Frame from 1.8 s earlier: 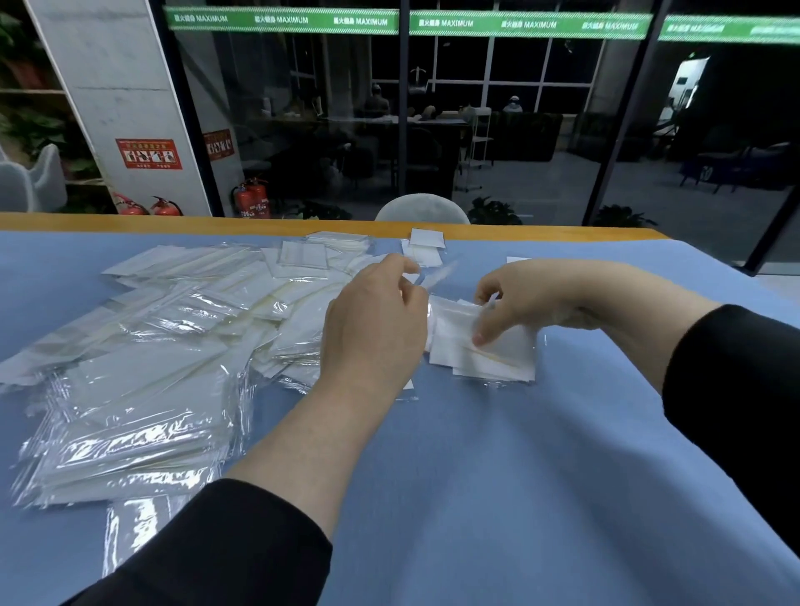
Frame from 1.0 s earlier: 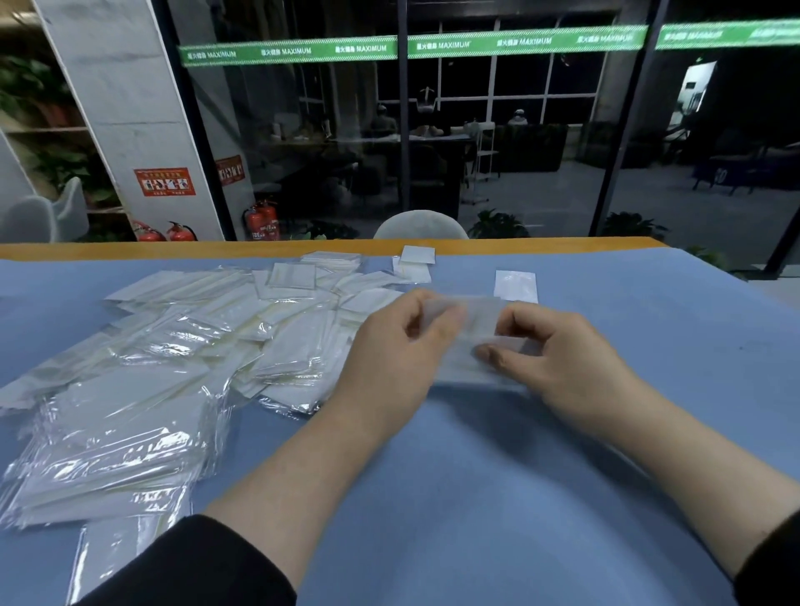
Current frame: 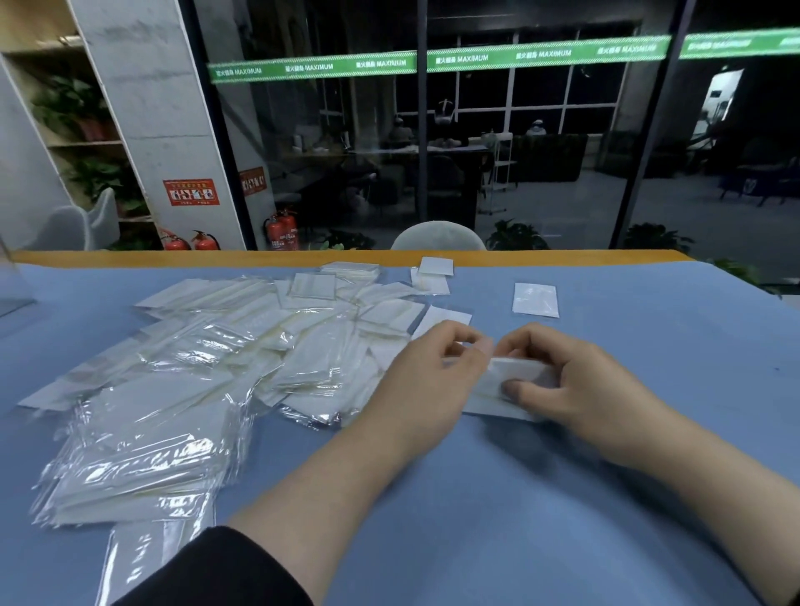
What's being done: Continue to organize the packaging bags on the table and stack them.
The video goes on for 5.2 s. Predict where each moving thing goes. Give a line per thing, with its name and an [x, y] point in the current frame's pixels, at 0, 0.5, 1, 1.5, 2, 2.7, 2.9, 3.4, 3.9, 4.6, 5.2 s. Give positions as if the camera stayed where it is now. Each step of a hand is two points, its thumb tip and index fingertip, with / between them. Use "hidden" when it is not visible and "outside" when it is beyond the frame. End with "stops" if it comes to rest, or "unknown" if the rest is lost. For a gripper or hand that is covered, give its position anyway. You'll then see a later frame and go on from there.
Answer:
stack of white packaging bags: [500, 387] [424, 280] [237, 275] [229, 269] [371, 327] [371, 389] [370, 385] [254, 253] [286, 283] [263, 266] [443, 324]
left hand: [487, 342]/[490, 348] [398, 310]/[411, 294] [204, 308]/[219, 270] [206, 302]/[205, 271] [294, 320]/[319, 303] [345, 310]/[358, 340] [355, 326]/[362, 346] [232, 288]/[236, 276] [257, 309]/[269, 294] [248, 297]/[236, 268] [411, 344]/[428, 316]
right hand: [503, 386]/[499, 366] [506, 340]/[509, 321] [301, 403]/[300, 319] [334, 326]/[333, 332] [418, 326]/[404, 315] [391, 390]/[390, 358] [408, 382]/[397, 369] [397, 355]/[406, 305] [372, 341]/[391, 306] [443, 255]/[438, 264] [539, 392]/[528, 379]

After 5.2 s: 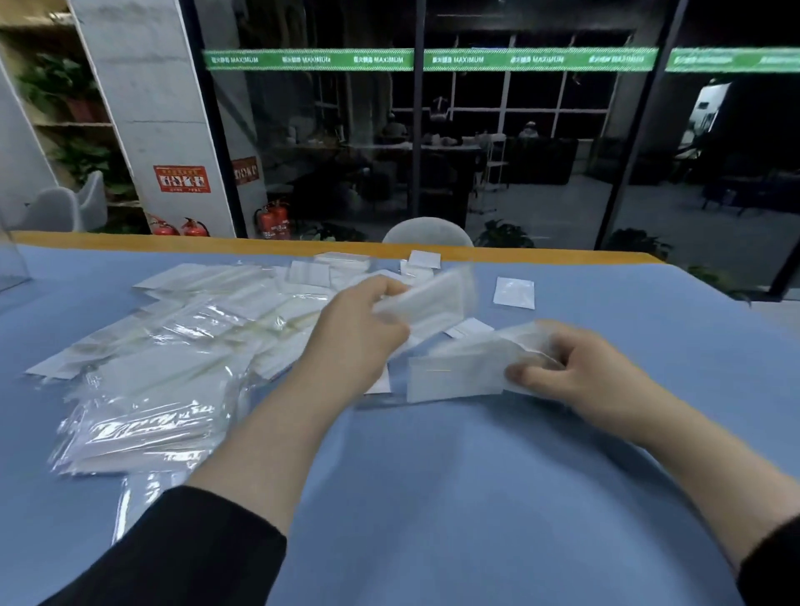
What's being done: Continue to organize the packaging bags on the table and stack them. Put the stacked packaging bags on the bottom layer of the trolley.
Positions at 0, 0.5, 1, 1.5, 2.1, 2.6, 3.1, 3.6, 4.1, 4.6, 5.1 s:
stack of white packaging bags: [428, 307] [483, 351] [481, 355] [469, 364] [469, 369] [491, 348] hidden hidden hidden hidden outside
left hand: [399, 324]/[415, 300] [465, 315]/[460, 330] [468, 339]/[456, 333] [440, 298]/[446, 324] [436, 309]/[441, 319] [498, 354]/[478, 313] unknown
right hand: [510, 370]/[500, 357] [476, 369]/[500, 301] [492, 368]/[497, 316] [478, 378]/[488, 320] [487, 377]/[486, 346] [520, 365]/[511, 341] unknown

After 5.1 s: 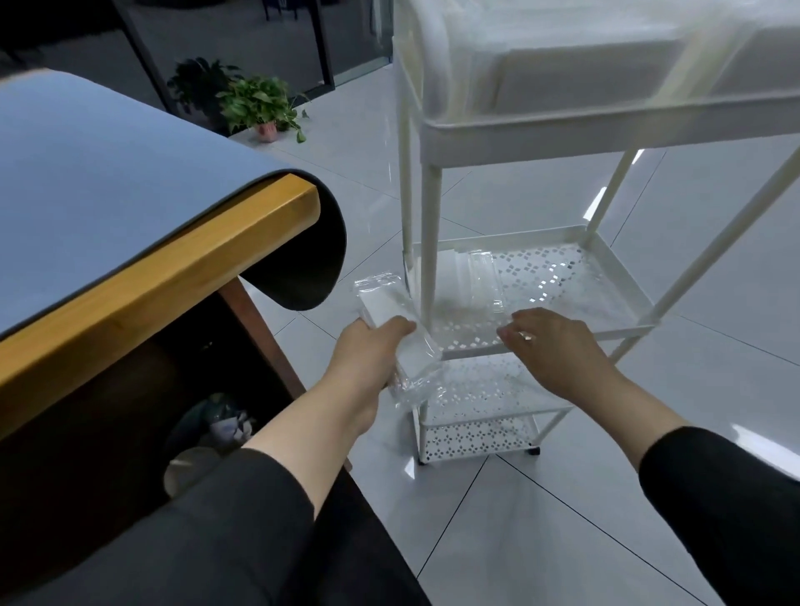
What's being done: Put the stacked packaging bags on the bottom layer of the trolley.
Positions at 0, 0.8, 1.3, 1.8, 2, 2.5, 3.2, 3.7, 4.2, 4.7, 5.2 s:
stack of white packaging bags: [400, 337] [405, 295] [413, 292] [415, 293] [414, 292] [412, 295] [408, 295] [395, 293] [393, 258] [441, 239] [457, 254]
small bunch of white packaging bags: [465, 287] [440, 289] [444, 281] [447, 279] [444, 278] [442, 276] [442, 272] [428, 272] [423, 276] stops
left hand: [413, 325]/[412, 326] [416, 286]/[408, 291] [420, 285]/[409, 291] [422, 283]/[414, 292] [422, 282]/[413, 289] [420, 284]/[414, 288] [416, 285]/[411, 291] [408, 277]/[403, 285] [400, 248]/[397, 253] [461, 243]/[441, 229] [447, 312]/[434, 255]
right hand: [504, 328]/[509, 347] [459, 291]/[498, 307] [450, 294]/[493, 299] [450, 293]/[480, 290] [445, 297]/[471, 293] [441, 295]/[474, 296] [446, 291]/[476, 259] [423, 273]/[427, 263] [446, 248]/[435, 273] [446, 255]/[435, 265] [458, 254]/[451, 266]

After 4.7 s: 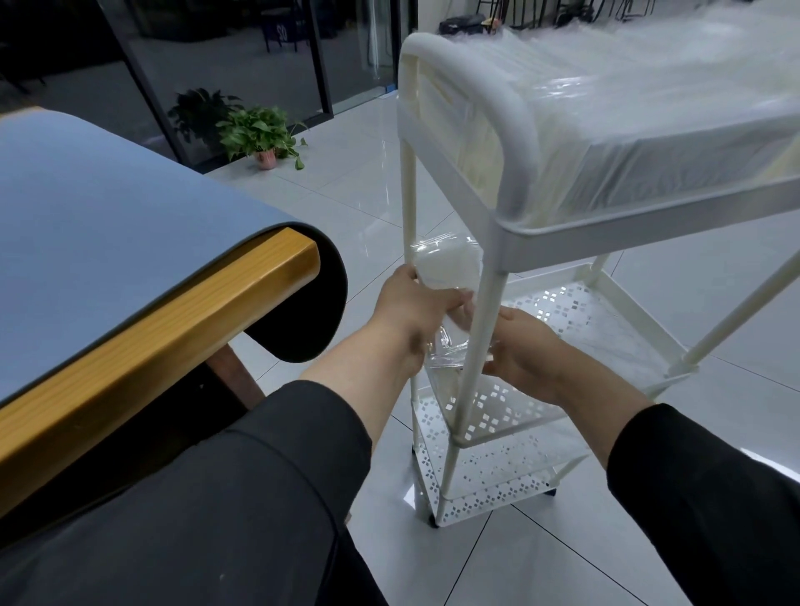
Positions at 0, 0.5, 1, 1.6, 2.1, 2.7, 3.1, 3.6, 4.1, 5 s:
stack of white packaging bags: [450, 290] [467, 305] [472, 306] [506, 305] [464, 328] [473, 340] [467, 338] [468, 345] [470, 343] [458, 338]
small bunch of white packaging bags: [438, 348] [435, 354] [444, 351] [446, 348] [439, 341] [454, 350] [455, 348] hidden hidden [438, 340]
left hand: [473, 296]/[451, 279] [458, 371]/[442, 305] [477, 368]/[447, 299] [472, 357]/[451, 315] [465, 373]/[436, 302] [487, 372]/[464, 295] [487, 358]/[464, 291] [491, 354]/[484, 292] [499, 355]/[489, 298] [453, 384]/[425, 321]
right hand: [457, 308]/[443, 316] [469, 305]/[461, 316] [478, 307]/[473, 317] [501, 315]/[513, 325] [456, 318]/[468, 319] [501, 326]/[499, 362] [496, 313]/[487, 360] [483, 322]/[466, 346] [487, 325]/[470, 345] [498, 319]/[479, 330]

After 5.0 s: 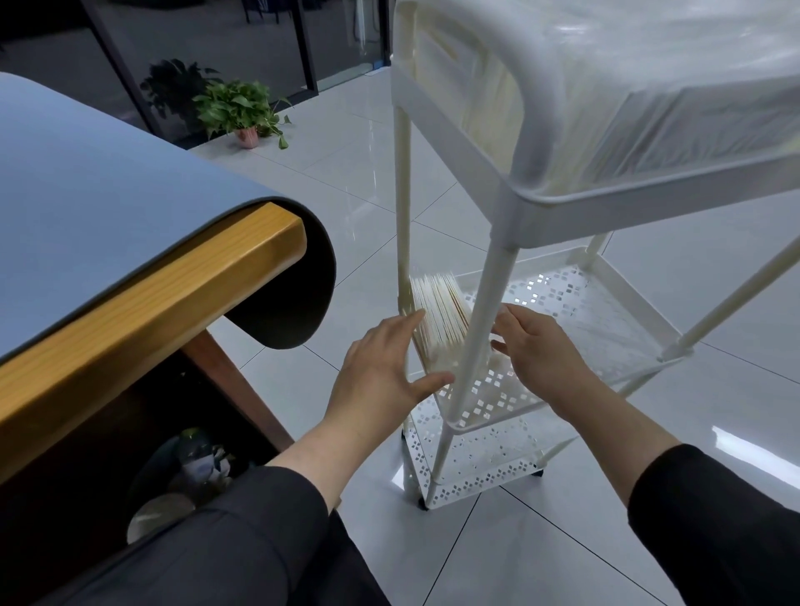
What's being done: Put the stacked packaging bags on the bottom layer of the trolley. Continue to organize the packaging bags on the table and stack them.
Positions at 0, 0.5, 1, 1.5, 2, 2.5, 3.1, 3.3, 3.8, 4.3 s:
left hand: [448, 370]/[418, 305] [464, 352]/[426, 295] [432, 337]/[411, 300] [322, 396]/[324, 333] unknown
right hand: [494, 303]/[473, 314] [497, 305]/[477, 313] [510, 307]/[494, 296] [506, 487]/[454, 494] unknown

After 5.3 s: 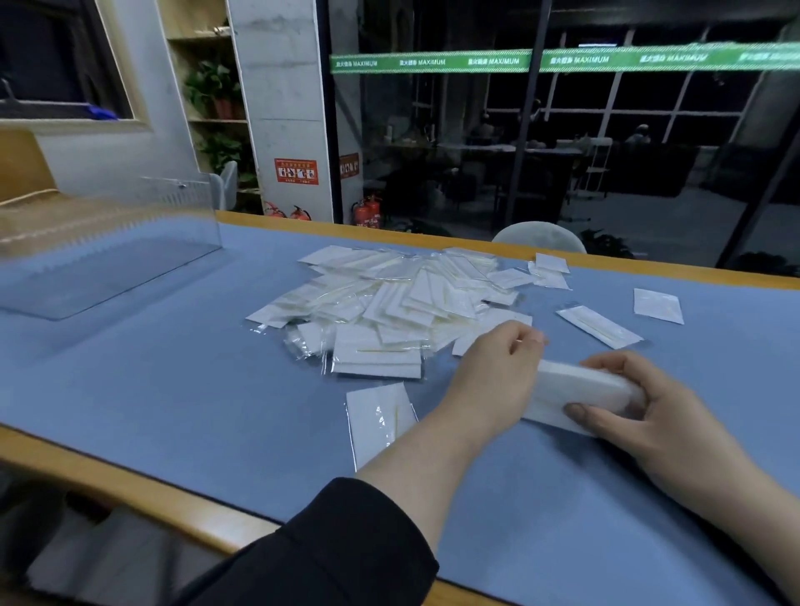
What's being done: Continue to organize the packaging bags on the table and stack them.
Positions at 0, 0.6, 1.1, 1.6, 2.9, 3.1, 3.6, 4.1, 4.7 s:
stack of white packaging bags: [575, 397] [448, 275] [333, 248] [332, 244] [601, 368] [601, 363] [586, 372] [586, 380] hidden
left hand: [534, 327]/[544, 347] [426, 295]/[414, 265] [330, 262]/[315, 261] [328, 261]/[313, 262] [616, 309]/[585, 346] [573, 281]/[553, 324] [537, 299]/[544, 333] [555, 312]/[561, 348] unknown
right hand: [570, 408]/[581, 381] [467, 260]/[476, 231] [365, 332]/[416, 272] [436, 272]/[442, 282] [618, 388]/[621, 341] [610, 376]/[624, 337] [584, 385]/[602, 333] [597, 394]/[599, 366] unknown

